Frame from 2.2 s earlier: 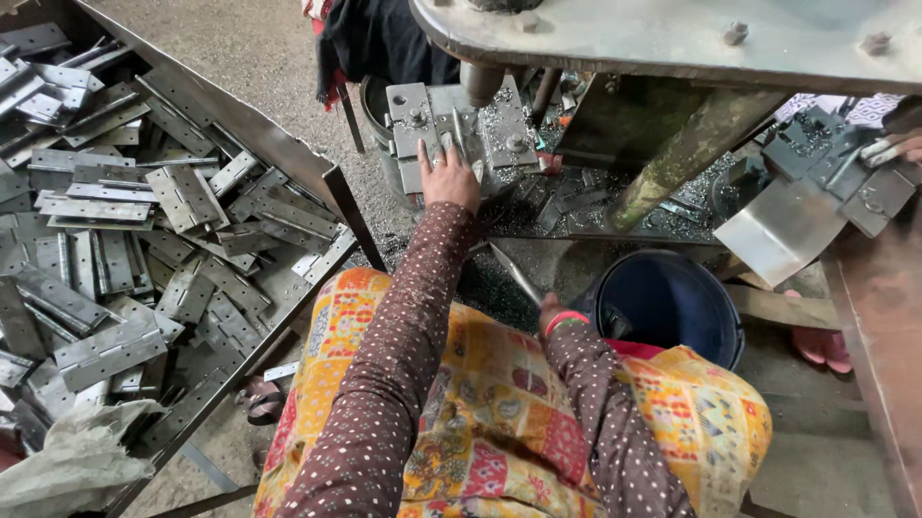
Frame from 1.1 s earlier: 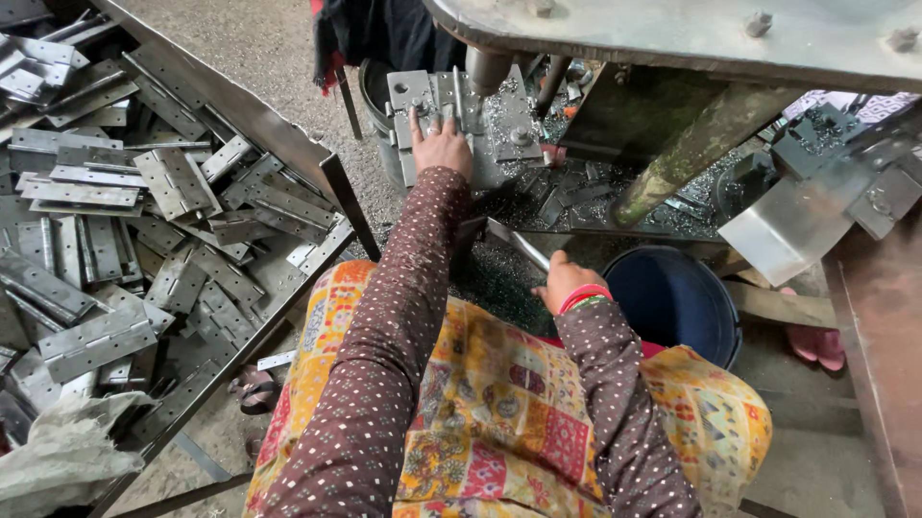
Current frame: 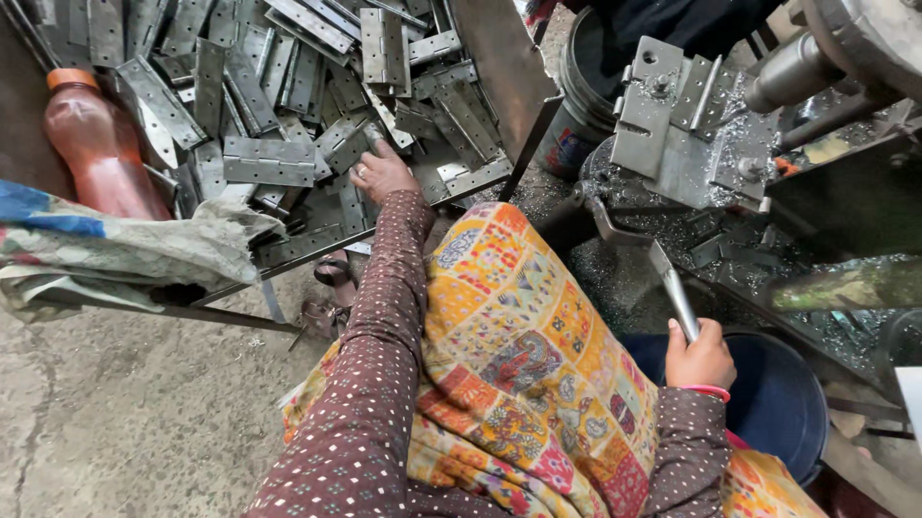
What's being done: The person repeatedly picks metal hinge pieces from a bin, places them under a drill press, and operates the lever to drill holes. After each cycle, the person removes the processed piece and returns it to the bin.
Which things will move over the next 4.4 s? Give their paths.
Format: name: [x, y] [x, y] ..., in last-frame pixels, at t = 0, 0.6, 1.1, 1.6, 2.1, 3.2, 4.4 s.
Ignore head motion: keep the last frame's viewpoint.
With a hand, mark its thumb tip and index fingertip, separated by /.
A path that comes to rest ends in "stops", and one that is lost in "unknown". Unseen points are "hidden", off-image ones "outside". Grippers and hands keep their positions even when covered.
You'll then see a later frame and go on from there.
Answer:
metal drill press lever: [673, 288] [670, 294] [670, 294] [675, 293] [676, 294] [680, 298] [643, 294]
steel hinge with holes: [356, 194] [438, 134] [744, 160] [722, 153] [738, 158] [734, 179] [723, 150]
left hand: [395, 164]/[373, 143] [436, 155]/[414, 126] [656, 168]/[683, 137] [630, 170]/[653, 133] [630, 168]/[667, 136] [645, 184]/[654, 146] [672, 182]/[674, 158]
right hand: [675, 320]/[697, 324] [671, 323]/[692, 327] [669, 328]/[693, 331] [672, 324]/[695, 330] [672, 326]/[695, 332] [676, 327]/[698, 331] [649, 345]/[666, 343]

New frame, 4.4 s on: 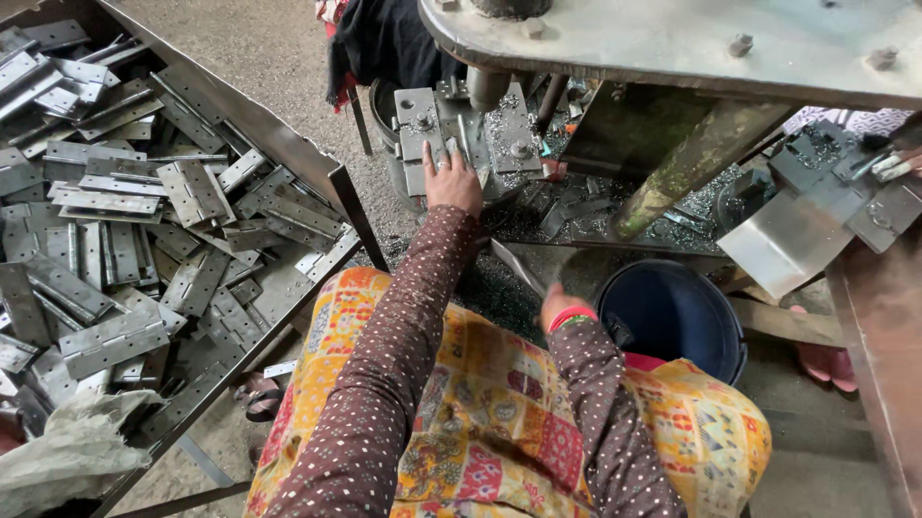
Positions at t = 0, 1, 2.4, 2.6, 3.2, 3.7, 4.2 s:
steel hinge with holes: [461, 140] [465, 128] [449, 137] [421, 152] [469, 157] [467, 148] [468, 122]
left hand: [469, 175]/[463, 157] [464, 179]/[465, 177] [465, 154]/[463, 148] [454, 174]/[447, 154] [484, 194]/[472, 171] [473, 190]/[470, 168] [470, 177]/[467, 163]
right hand: [545, 308]/[558, 298] [536, 320]/[560, 296] [528, 285]/[547, 278] [530, 285]/[549, 278] [538, 286]/[556, 280] [533, 323]/[552, 300] [532, 325]/[552, 301]

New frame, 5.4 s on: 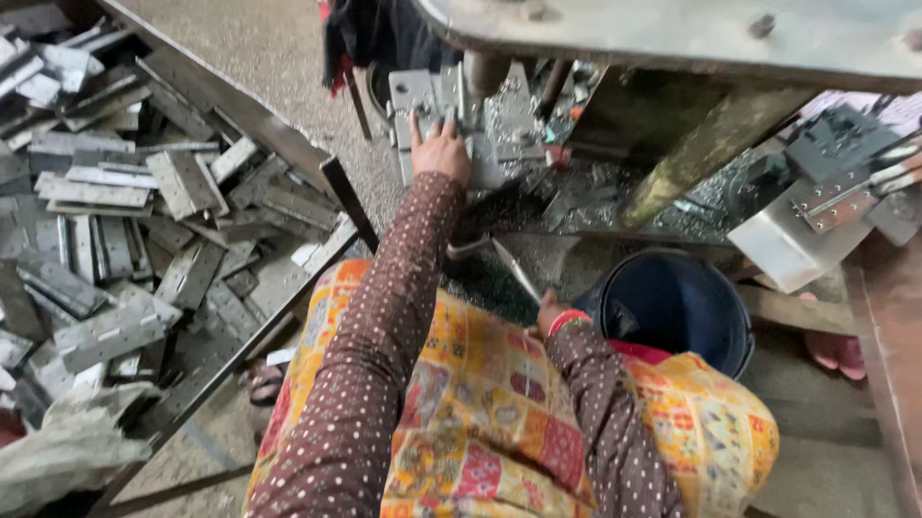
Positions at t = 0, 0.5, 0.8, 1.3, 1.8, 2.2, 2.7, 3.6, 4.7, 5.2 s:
metal drill press lever: [516, 270] [516, 244] [516, 242] [521, 248] [521, 251] [520, 251] [514, 261] [515, 251] [515, 272] [516, 248]
steel hinge with holes: [109, 338] [109, 338] [69, 342] [205, 283] [475, 156] [471, 157] [467, 142] [452, 129] [445, 101] [486, 171]
left hand: [456, 145]/[458, 144] [252, 256]/[239, 225] [138, 331]/[124, 310] [187, 267]/[174, 237] [464, 184]/[453, 142] [483, 193]/[465, 162] [476, 180]/[461, 152] [459, 173]/[458, 168] [448, 140]/[450, 142] [482, 206]/[479, 191]
right hand: [527, 329]/[553, 300] [533, 272]/[552, 263] [533, 271]/[552, 265] [537, 275]/[554, 267] [534, 278]/[552, 267] [531, 276]/[550, 268] [541, 304]/[551, 290] [534, 303]/[558, 280] [528, 316]/[551, 294] [534, 279]/[552, 267]

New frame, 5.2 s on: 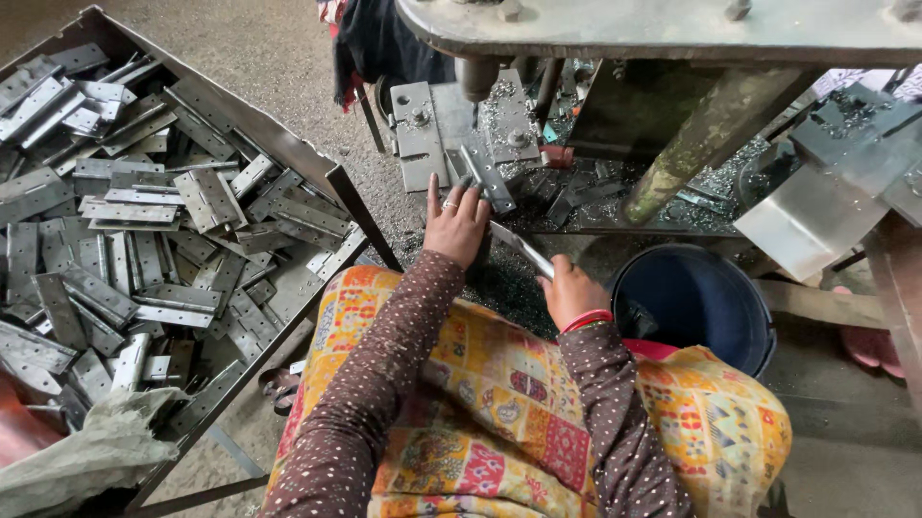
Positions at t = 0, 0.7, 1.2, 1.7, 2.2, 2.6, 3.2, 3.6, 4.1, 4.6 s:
metal drill press lever: [524, 250] [528, 254] [528, 255] [526, 268] [532, 272] [524, 259] [520, 251] [519, 262] [530, 240] [534, 244]
steel hinge with holes: [480, 176] [440, 160] [469, 157] [465, 147] [466, 135] [456, 128] [448, 113] [436, 96] [448, 100] [448, 100]
steel hinge with holes: [177, 305] [177, 305] [177, 305] [177, 305] [177, 305] [177, 305] [177, 305] [177, 305] [177, 305] [199, 273]
left hand: [486, 211]/[483, 196] [420, 171]/[418, 140] [482, 195]/[468, 166] [469, 186]/[465, 163] [466, 177]/[462, 160] [464, 171]/[464, 160] [454, 161]/[455, 158] [460, 163]/[448, 148] [227, 316]/[212, 281] [230, 276]/[226, 271]
right hand: [544, 280]/[560, 267] [541, 280]/[558, 267] [544, 283]/[557, 264] [560, 288]/[567, 302] [553, 310]/[568, 291] [546, 309]/[568, 287] [543, 305]/[567, 283] [539, 313]/[560, 294] [548, 265]/[572, 262] [550, 269]/[573, 263]

